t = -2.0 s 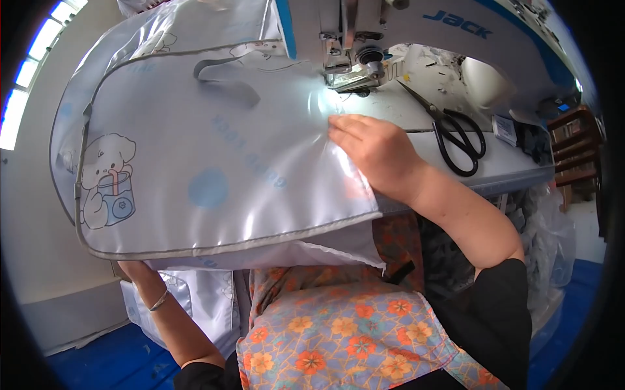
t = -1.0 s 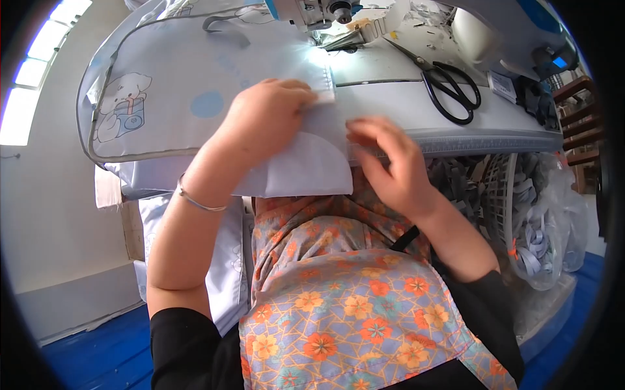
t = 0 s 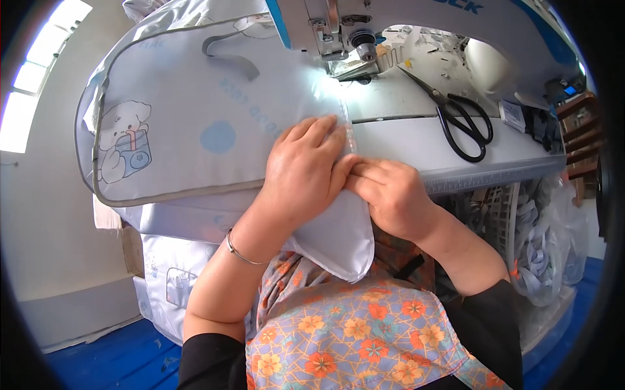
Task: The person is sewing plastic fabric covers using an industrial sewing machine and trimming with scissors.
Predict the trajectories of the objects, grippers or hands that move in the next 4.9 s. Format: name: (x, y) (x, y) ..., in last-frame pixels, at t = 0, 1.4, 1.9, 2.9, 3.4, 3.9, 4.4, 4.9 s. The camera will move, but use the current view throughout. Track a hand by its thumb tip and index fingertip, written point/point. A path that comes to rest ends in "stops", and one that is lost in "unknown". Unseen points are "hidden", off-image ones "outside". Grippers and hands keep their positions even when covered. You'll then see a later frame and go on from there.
lavender puppy-print fabric cover: (210, 127) (201, 129) (212, 136) (212, 121) (211, 121) (211, 108) (219, 127) (223, 127)
left hand: (345, 156)/(340, 130) (271, 103)/(274, 87) (330, 122)/(334, 109) (331, 121)/(334, 104) (326, 114)/(332, 98) (318, 105)/(321, 86) (289, 237)/(308, 207) (285, 229)/(302, 200)
right hand: (361, 188)/(348, 177) (301, 89)/(295, 86) (344, 101)/(348, 103) (364, 179)/(345, 164) (355, 101)/(338, 88) (356, 107)/(340, 94) (389, 164)/(361, 157) (355, 109)/(333, 98)

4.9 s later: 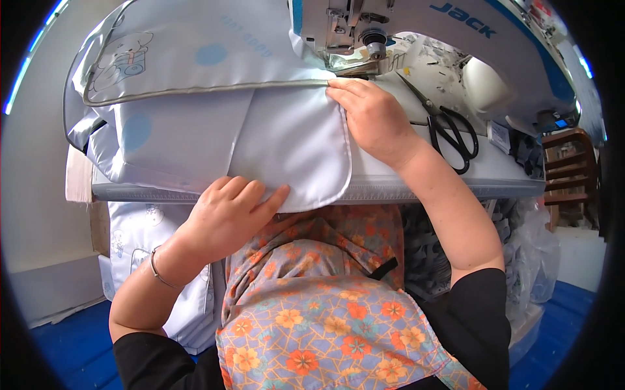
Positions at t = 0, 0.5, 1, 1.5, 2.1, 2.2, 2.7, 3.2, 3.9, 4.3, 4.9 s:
lavender puppy-print fabric cover: (215, 102) (218, 84) (206, 79) (195, 71) (197, 67) (183, 55) (175, 72) (177, 92) (186, 93) (192, 89) (195, 69)
left hand: (263, 216)/(284, 189) (256, 200)/(276, 174) (228, 167)/(244, 146) (239, 146)/(254, 117) (315, 138)/(320, 124) (272, 136)/(300, 93) (195, 180)/(196, 172) (254, 222)/(245, 208) (328, 136)/(325, 118) (330, 119)/(328, 98) (325, 129)/(313, 116)
right hand: (350, 106)/(330, 91) (346, 106)/(329, 89) (347, 131)/(327, 117) (330, 117)/(319, 95) (339, 115)/(328, 99) (343, 110)/(331, 97) (286, 92)/(298, 79) (300, 111)/(295, 103) (353, 174)/(336, 162) (365, 152)/(351, 140) (364, 111)/(353, 105)

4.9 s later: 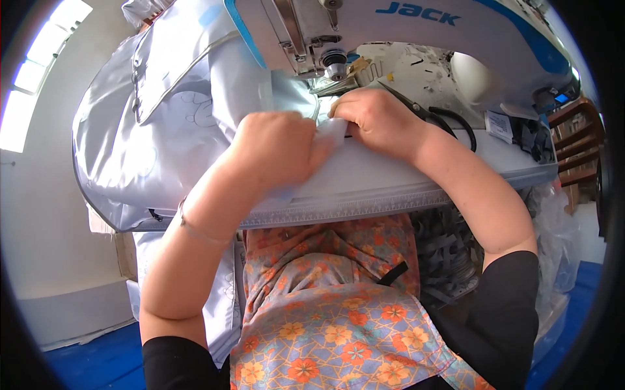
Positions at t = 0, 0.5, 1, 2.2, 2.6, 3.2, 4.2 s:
lavender puppy-print fabric cover: (186, 112) (179, 119) (170, 109) (120, 109) (136, 167) (164, 206) (167, 208)
left hand: (313, 150)/(301, 138) (292, 148)/(300, 135) (277, 121)/(290, 105) (212, 13)/(216, 8) (175, 291)/(172, 267) (212, 186)/(203, 155) (261, 292)/(255, 265)
right hand: (350, 125)/(338, 121) (344, 130)/(341, 127) (328, 128)/(325, 125) (264, 144)/(262, 134) (252, 188)/(233, 181) (306, 258)/(293, 250) (345, 209)/(324, 198)

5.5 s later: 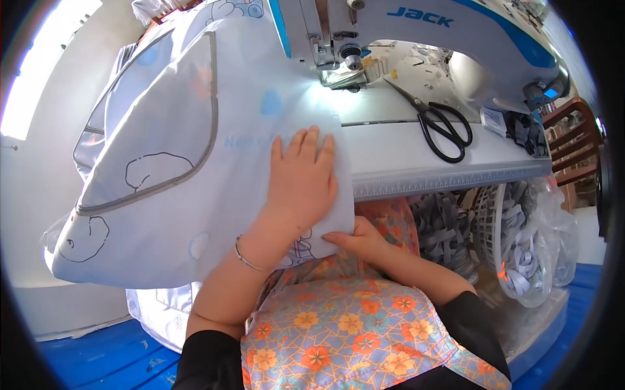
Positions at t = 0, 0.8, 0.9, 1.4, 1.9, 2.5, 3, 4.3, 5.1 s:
lavender puppy-print fabric cover: (205, 156) (217, 126) (217, 119) (203, 181) (203, 181) (203, 181) (203, 181) (203, 181) (200, 164)
short pale gray strap: hidden hidden hidden hidden (527, 251) (431, 204) (355, 219) (347, 202) (328, 96)
small black plastic clip: hidden hidden hidden hidden hidden (393, 183) (357, 199) hidden hidden
left hand: (325, 173)/(326, 141) (267, 162)/(277, 145) (262, 161)/(271, 145) (317, 175)/(336, 147) (559, 197)/(527, 93) (383, 172)/(388, 176) (353, 197)/(366, 181) (344, 207)/(351, 184) (318, 106)/(324, 99)
right hand: (326, 237)/(315, 231) (540, 258)/(537, 258) (544, 258)/(541, 259) (502, 250)/(500, 249) (524, 245)/(522, 249) (441, 211)/(439, 207) (370, 233)/(371, 227) (356, 198)/(358, 197) (329, 99)/(339, 104)

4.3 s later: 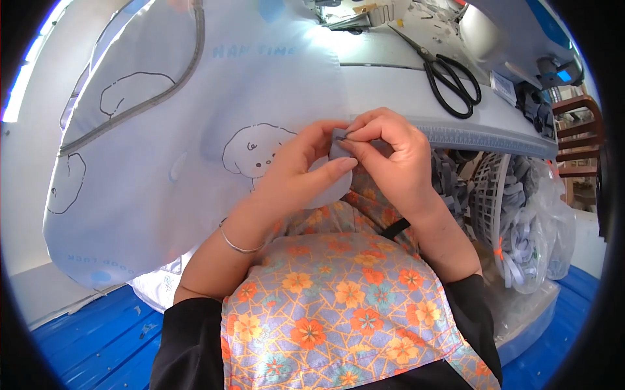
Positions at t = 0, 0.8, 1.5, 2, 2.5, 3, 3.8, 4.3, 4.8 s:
lavender puppy-print fabric cover: (181, 132) (184, 110) (196, 85) (195, 72) (189, 66) (181, 85) (189, 86) (201, 88) (184, 73)
short pale gray strap: (341, 146) (326, 39) (324, 35) (319, 31) (314, 27) (309, 23) (309, 23) (302, 8) hidden
small black plastic clip: hidden hidden hidden hidden hidden (288, 26) (288, 26) (285, 12) (281, 6)
small white label: hidden hidden hidden hidden (495, 87) (345, 57) (320, 38) (310, 29) (292, 19)
left hand: (337, 153)/(346, 128) (315, 48)/(321, 41) (308, 51)/(320, 41) (305, 48)/(322, 37) (292, 36)/(310, 27) (342, 52)/(345, 57) (317, 68)/(321, 47) (274, 180)/(295, 156) (230, 130)/(244, 101)
right hand: (352, 145)/(354, 143) (327, 43)/(338, 50) (346, 54)/(334, 45) (386, 40)/(385, 35) (504, 93)/(505, 94) (360, 61)/(358, 55) (348, 60)/(328, 44) (349, 64)/(328, 47) (349, 67)/(330, 51)

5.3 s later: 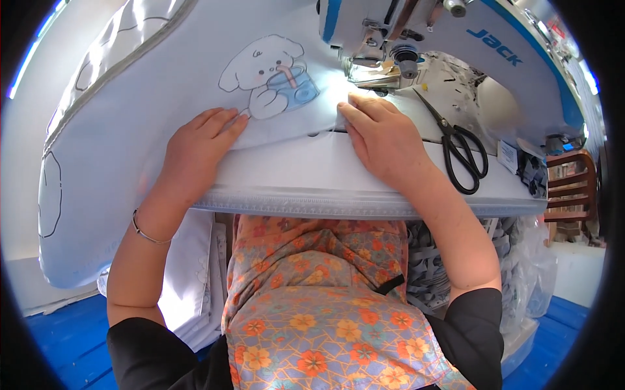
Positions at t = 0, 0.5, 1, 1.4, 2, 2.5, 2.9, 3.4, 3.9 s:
lavender puppy-print fabric cover: (166, 102) (183, 141) (180, 141) (188, 187) (195, 156) (216, 113) (216, 119) (213, 110) (202, 95)
small black plastic clip: (309, 41) (306, 33) (305, 21) (304, 10) outside outside hidden hidden hidden
small white label: (300, 49) (280, 35) hidden hidden hidden hidden hidden hidden hidden
left hand: (221, 142)/(242, 121) (285, 207)/(301, 169) (333, 145)/(333, 143) (164, 108)/(207, 81) (328, 201)/(355, 148) (314, 152)/(336, 110) (321, 184)/(343, 142) (319, 201)/(330, 157) (317, 185)/(343, 141)
right hand: (355, 127)/(344, 104) (350, 127)/(343, 97) (354, 127)/(343, 104) (249, 194)/(229, 167) (326, 286)/(307, 278) (344, 243)/(343, 217) (295, 271)/(280, 243) (302, 267)/(290, 264) (291, 251)/(281, 252)

